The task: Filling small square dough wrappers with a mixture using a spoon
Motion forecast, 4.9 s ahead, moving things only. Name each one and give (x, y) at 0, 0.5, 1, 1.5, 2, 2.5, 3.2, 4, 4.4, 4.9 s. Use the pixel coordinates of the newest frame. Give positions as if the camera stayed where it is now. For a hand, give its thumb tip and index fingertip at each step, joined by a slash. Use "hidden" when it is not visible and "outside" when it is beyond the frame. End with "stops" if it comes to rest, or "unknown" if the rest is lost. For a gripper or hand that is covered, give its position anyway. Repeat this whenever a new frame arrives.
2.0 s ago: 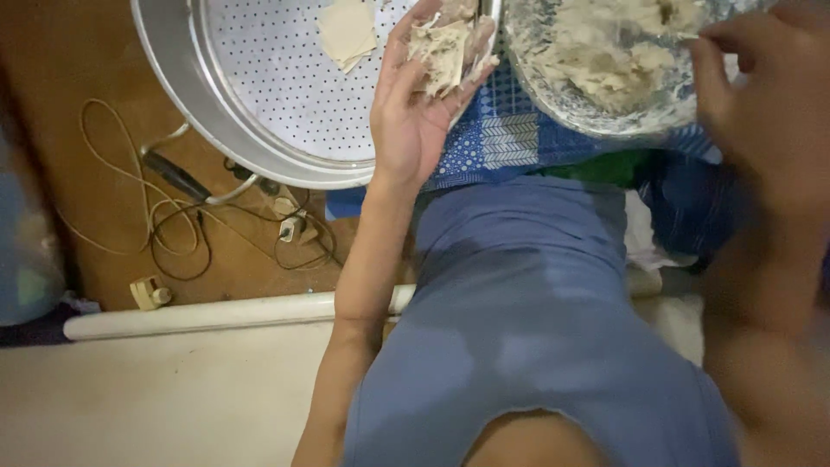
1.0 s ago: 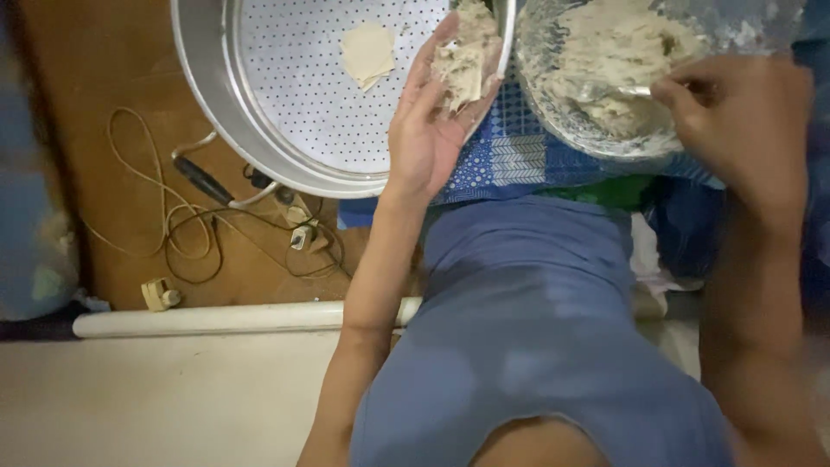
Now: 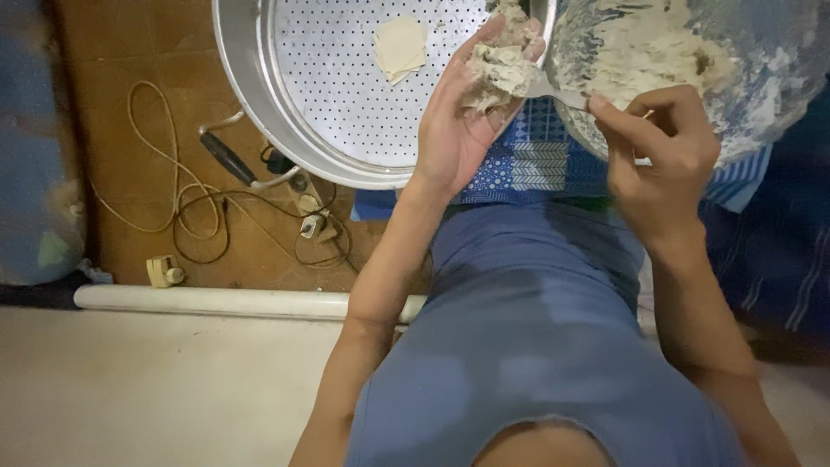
metal fork: (568, 96) (581, 104) (637, 64) (580, 94) (600, 91) (642, 65) (722, 69) (652, 99) (690, 88) (596, 88)
square dough wrapper with filling: (498, 75) (494, 72) (491, 57) (494, 70) (501, 67) (487, 54) (478, 61) (489, 68) (497, 81) (510, 79)
left hand: (479, 71)/(494, 27) (481, 68)/(480, 29) (480, 64)/(483, 28) (470, 67)/(487, 25) (474, 62)/(479, 34) (460, 59)/(457, 16) (457, 63)/(436, 19) (460, 59)/(480, 27) (472, 67)/(479, 19) (483, 65)/(497, 23)
right hand: (599, 113)/(596, 100) (622, 110)/(615, 102) (665, 94)/(665, 86) (614, 105)/(607, 98) (643, 98)/(635, 93) (674, 85)/(668, 77) (752, 81)/(739, 69) (669, 94)/(696, 90) (716, 87)/(723, 93) (641, 100)/(628, 89)

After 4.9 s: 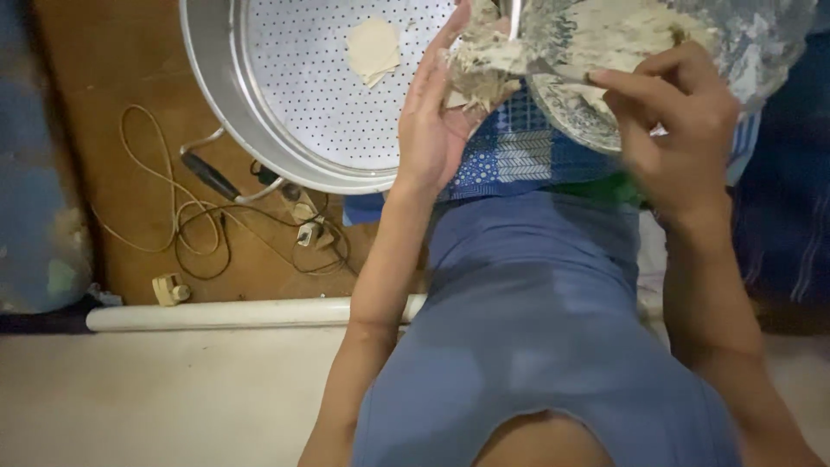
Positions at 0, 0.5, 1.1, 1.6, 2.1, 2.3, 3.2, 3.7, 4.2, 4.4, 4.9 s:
metal fork: (568, 73) (561, 81) (584, 58) (590, 56) (595, 50) (595, 55) (535, 82) (564, 71) (517, 81) (525, 78) (532, 84)
square dough wrapper with filling: (480, 71) (475, 68) (470, 68) (470, 67) (468, 66) (465, 65) (461, 65) (456, 62) (457, 64) (455, 68) (462, 64)
left hand: (452, 59)/(462, 16) (459, 62)/(465, 24) (454, 66)/(451, 18) (452, 67)/(450, 15) (459, 62)/(454, 18) (455, 63)/(452, 17) (445, 60)/(450, 9) (430, 59)/(445, 19) (434, 62)/(445, 14) (403, 66)/(448, 14) (425, 57)/(442, 23)
right hand: (615, 80)/(599, 71) (600, 84)/(593, 77) (628, 63)/(612, 58) (629, 58)/(616, 55) (641, 69)/(628, 59) (634, 73)/(623, 65) (587, 89)/(561, 85) (610, 78)/(599, 68) (571, 92)/(546, 84) (582, 87)/(552, 82) (592, 90)/(561, 83)

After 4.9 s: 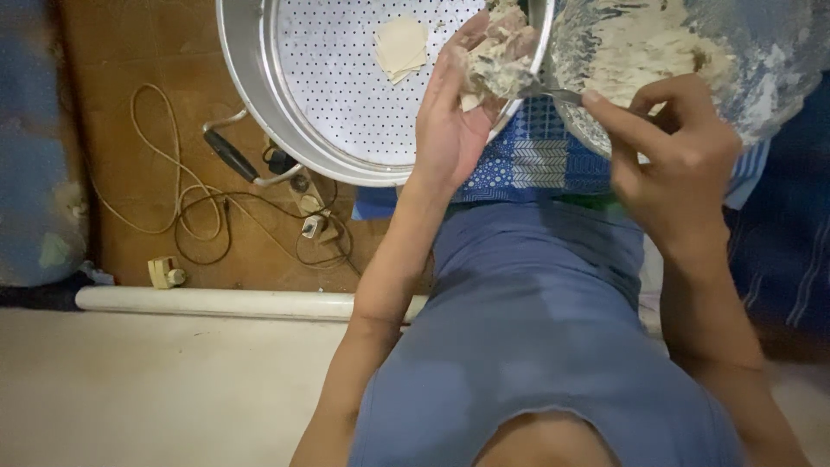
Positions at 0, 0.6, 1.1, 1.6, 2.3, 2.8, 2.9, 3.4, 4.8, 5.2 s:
metal fork: (560, 95) (552, 114) (575, 100) (695, 57) (651, 112) (649, 109) (645, 106) (634, 70) (580, 94) (548, 105)
square dough wrapper with filling: (492, 70) (470, 66) (480, 64) (469, 63) (477, 66) (485, 66) (486, 67) (484, 69) (478, 56) (483, 63)
left hand: (456, 60)/(476, 29) (412, 56)/(454, 14) (467, 66)/(457, 16) (444, 59)/(459, 21) (453, 67)/(446, 12) (459, 67)/(468, 15) (458, 68)/(471, 16) (454, 63)/(473, 21) (472, 64)/(460, 16) (470, 70)/(465, 15)
right hand: (618, 105)/(590, 96) (606, 125)/(584, 112) (640, 116)/(608, 103) (742, 78)/(728, 69) (675, 98)/(708, 107) (662, 97)/(692, 98) (660, 98)/(687, 99) (675, 89)/(667, 74) (623, 115)/(612, 106) (589, 125)/(577, 116)

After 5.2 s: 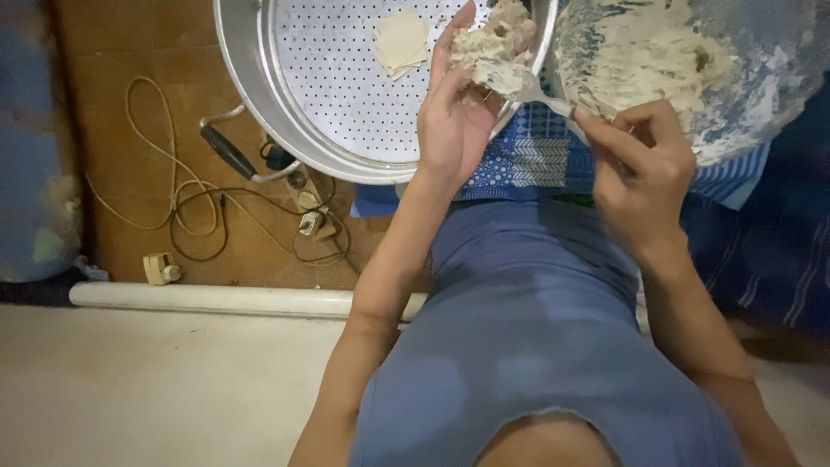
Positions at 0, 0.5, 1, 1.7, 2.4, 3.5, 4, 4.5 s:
metal fork: (551, 102) (572, 106) (610, 89) (568, 104) (569, 98) (689, 60) (688, 94) (656, 90)
left hand: (473, 65)/(468, 9) (494, 70)/(480, 14) (482, 64)/(458, 7) (479, 63)/(456, 7) (481, 68)/(480, 6) (456, 61)/(464, 19) (470, 68)/(473, 19) (477, 71)/(467, 12)
right hand: (593, 123)/(581, 114) (621, 117)/(606, 106) (655, 109)/(644, 100) (619, 117)/(598, 107) (627, 110)/(600, 103) (743, 94)/(722, 70) (707, 87)/(731, 113) (673, 77)/(701, 77)

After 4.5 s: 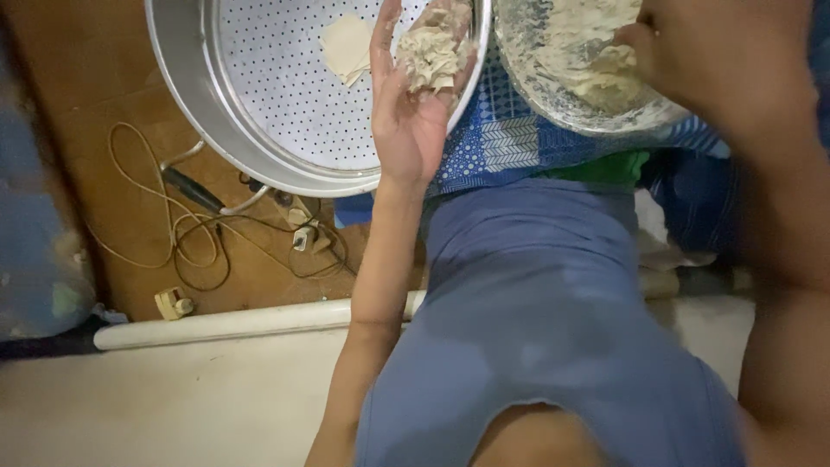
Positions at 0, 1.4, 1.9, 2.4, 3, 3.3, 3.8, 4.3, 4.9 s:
metal fork: (615, 45) (536, 45) outside (554, 36) (555, 40) (522, 59) (543, 41) (524, 46) (506, 68)
square dough wrapper with filling: (429, 58) (447, 61) (438, 55) (435, 57) (422, 51) (426, 55) (413, 50) (413, 49) (422, 58)
left hand: (411, 64)/(392, 5) (454, 65)/(447, 8) (436, 54)/(428, 9) (420, 56)/(418, 4) (411, 53)/(402, 10) (408, 52)/(396, 9) (391, 51)/(386, 3) (392, 50)/outside (411, 51)/(400, 11)
right hand: (630, 29)/(660, 23) (562, 29)/(561, 24) (628, 4)/outside (590, 38)/(589, 24) (588, 44)/(584, 39) (558, 62)/(553, 49) (584, 45)/(573, 36) (556, 57)/(551, 46) (546, 67)/(535, 60)

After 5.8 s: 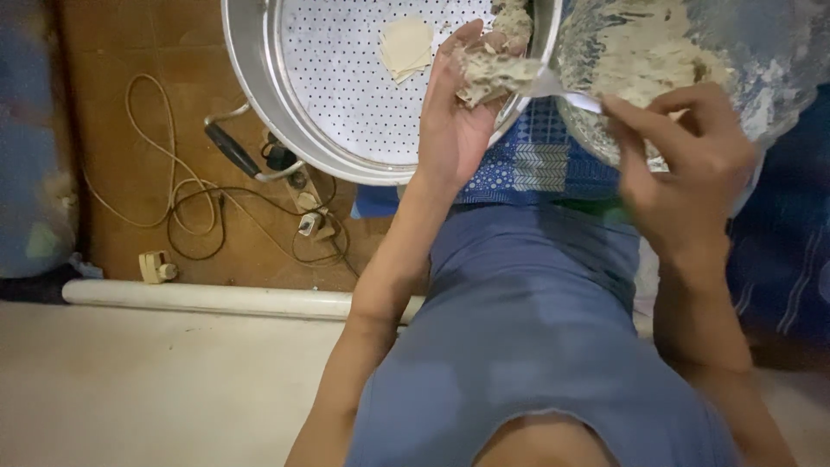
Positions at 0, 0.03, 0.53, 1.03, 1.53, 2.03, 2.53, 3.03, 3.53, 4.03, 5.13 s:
metal fork: (577, 99) (590, 96) (714, 87) (681, 99) (652, 109) (653, 109) (584, 70) (550, 98) (550, 102) (568, 114) (550, 109)
square dough wrapper with filling: (482, 74) (481, 72) (483, 71) (491, 80) (498, 78) (499, 76) (496, 72) (500, 72) (498, 69) (494, 72) (489, 72)
left hand: (457, 62)/(475, 27) (454, 63)/(474, 27) (441, 60)/(465, 21) (471, 69)/(477, 21) (484, 72)/(485, 27) (483, 65)/(496, 23) (474, 59)/(486, 18) (488, 63)/(489, 21) (489, 63)/(488, 27) (484, 65)/(480, 27) (469, 61)/(480, 27)
right hand: (616, 108)/(611, 96) (625, 108)/(619, 95) (749, 95)/(759, 87) (752, 121)/(735, 119) (668, 106)/(697, 101) (673, 102)/(686, 101) (627, 92)/(613, 79) (592, 122)/(573, 102) (596, 128)/(574, 111) (617, 140)/(594, 121) (599, 136)/(576, 118)

